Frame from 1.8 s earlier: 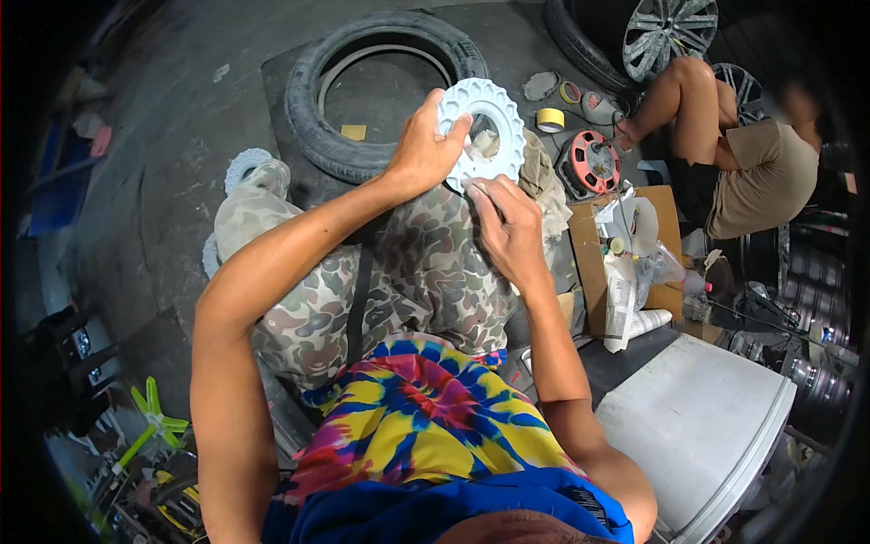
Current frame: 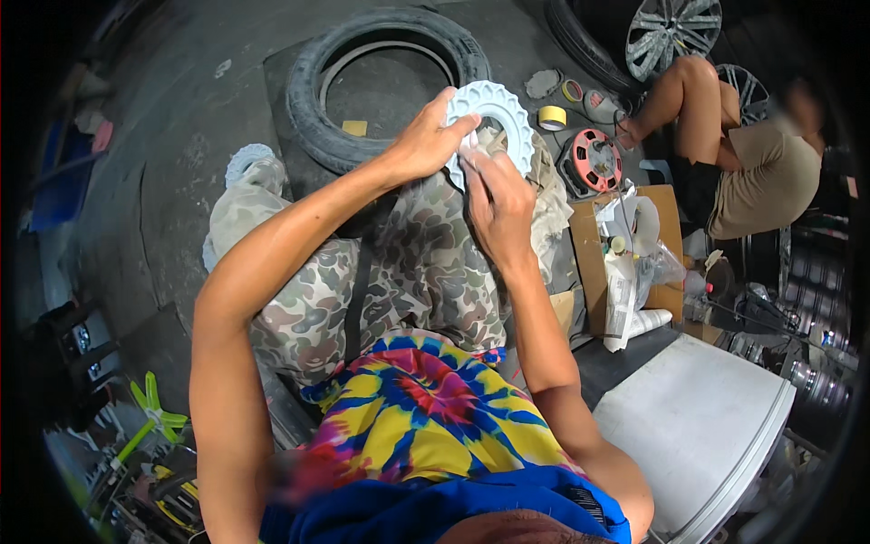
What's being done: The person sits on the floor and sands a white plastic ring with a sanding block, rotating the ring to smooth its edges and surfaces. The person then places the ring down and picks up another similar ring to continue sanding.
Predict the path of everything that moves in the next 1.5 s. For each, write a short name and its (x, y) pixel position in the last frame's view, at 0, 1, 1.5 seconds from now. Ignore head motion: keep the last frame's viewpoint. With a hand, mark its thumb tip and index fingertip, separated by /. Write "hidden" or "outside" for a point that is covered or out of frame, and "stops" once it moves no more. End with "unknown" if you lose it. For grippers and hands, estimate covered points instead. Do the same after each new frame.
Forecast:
small sanding block: (470, 141) (490, 200) (478, 185)
left hand: (473, 115)/(461, 102) (472, 114)/(470, 132) (481, 125)/(479, 148)
right hand: (470, 177)/(468, 158) (491, 205)/(489, 189) (478, 195)/(478, 185)

